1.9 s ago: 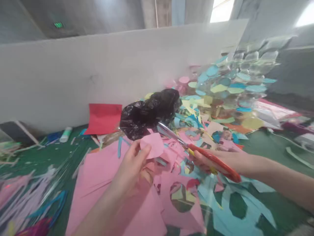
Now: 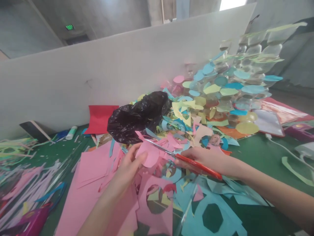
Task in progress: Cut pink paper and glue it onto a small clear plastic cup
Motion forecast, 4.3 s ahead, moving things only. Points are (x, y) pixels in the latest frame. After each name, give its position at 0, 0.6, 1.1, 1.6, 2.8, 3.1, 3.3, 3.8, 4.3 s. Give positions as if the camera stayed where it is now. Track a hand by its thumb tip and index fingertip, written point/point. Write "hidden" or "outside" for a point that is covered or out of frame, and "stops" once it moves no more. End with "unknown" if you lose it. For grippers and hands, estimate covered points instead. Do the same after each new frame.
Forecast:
scissors with red and yellow handles: (182, 158) (178, 154) (177, 156) (174, 154) (175, 152) (176, 149) (178, 153) stops
left hand: (148, 150)/(147, 144) (141, 150)/(140, 144) (143, 154)/(141, 145) (143, 155)/(141, 146) (145, 155)/(143, 148) (145, 156)/(142, 149) (142, 154)/(140, 147) (145, 155)/(142, 148) (144, 155)/(143, 147)
right hand: (174, 165)/(193, 171) (170, 162)/(187, 166) (170, 171)/(183, 165) (171, 166)/(180, 157) (179, 156)/(184, 154) (179, 154)/(186, 154) (175, 163)/(185, 161) (174, 161)/(183, 160) (177, 157)/(188, 161)

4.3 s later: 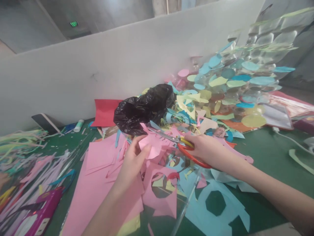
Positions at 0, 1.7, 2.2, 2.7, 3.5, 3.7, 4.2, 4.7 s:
scissors with red and yellow handles: (181, 143) (183, 147) (183, 147) (183, 150) (183, 149) (183, 145) (182, 147) (183, 148)
small pink paper circle: (151, 147) hidden (148, 142) (149, 143) (149, 144) (146, 143) (149, 143) (150, 144)
right hand: (181, 146)/(192, 150) (174, 152)/(194, 157) (177, 157)/(192, 156) (173, 155)/(192, 162) (175, 156)/(193, 157) (175, 152)/(192, 155) (175, 159)/(189, 156) (176, 154)/(196, 155)

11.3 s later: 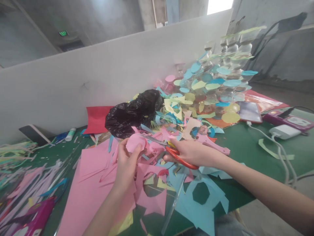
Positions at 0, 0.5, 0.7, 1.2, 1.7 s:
right hand: (164, 158)/(176, 154) (162, 151)/(176, 152) (163, 157)/(176, 154) (159, 155)/(174, 157) (158, 154)/(176, 160)

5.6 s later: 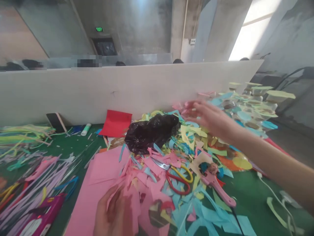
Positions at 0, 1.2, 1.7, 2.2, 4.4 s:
right hand: (194, 103)/(188, 104) (173, 160)/(160, 167) (173, 157)/(161, 164) (187, 171)/(173, 173) (171, 186)/(167, 188)

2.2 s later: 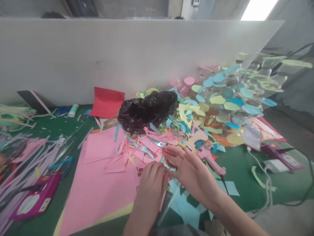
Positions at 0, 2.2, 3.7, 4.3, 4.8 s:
square pink paper sheet: (102, 144) hidden (181, 170) (176, 168) (161, 172)
right hand: (185, 146)/(169, 149) (167, 161)/(163, 163) (189, 151)/(195, 173) (194, 151)/(198, 171) (176, 175)/(183, 187)

